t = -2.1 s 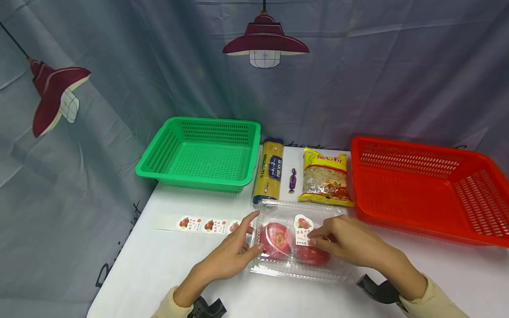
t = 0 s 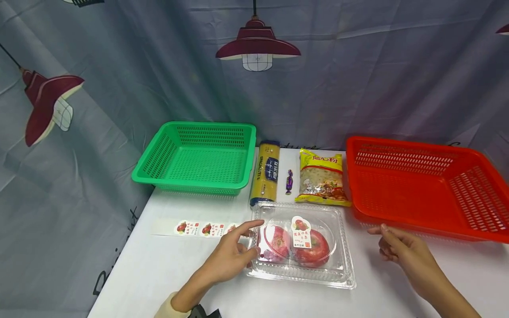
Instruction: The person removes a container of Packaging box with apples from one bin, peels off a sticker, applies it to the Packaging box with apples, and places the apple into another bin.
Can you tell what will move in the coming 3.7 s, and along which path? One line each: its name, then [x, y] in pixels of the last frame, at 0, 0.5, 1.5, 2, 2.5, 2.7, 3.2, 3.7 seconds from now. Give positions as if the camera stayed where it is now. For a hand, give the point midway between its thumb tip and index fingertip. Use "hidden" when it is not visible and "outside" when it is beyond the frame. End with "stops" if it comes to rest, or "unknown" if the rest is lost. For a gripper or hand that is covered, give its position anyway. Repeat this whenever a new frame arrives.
clear plastic box of apples: [301, 245] [302, 241] [313, 207] [336, 194] [368, 180] [381, 175] [412, 170] [429, 171]
left hand: [266, 237] [265, 232] [267, 202] [286, 189] [315, 172] [328, 167] [361, 159] [385, 159]
right hand: [379, 232] [396, 227] [398, 224] unknown

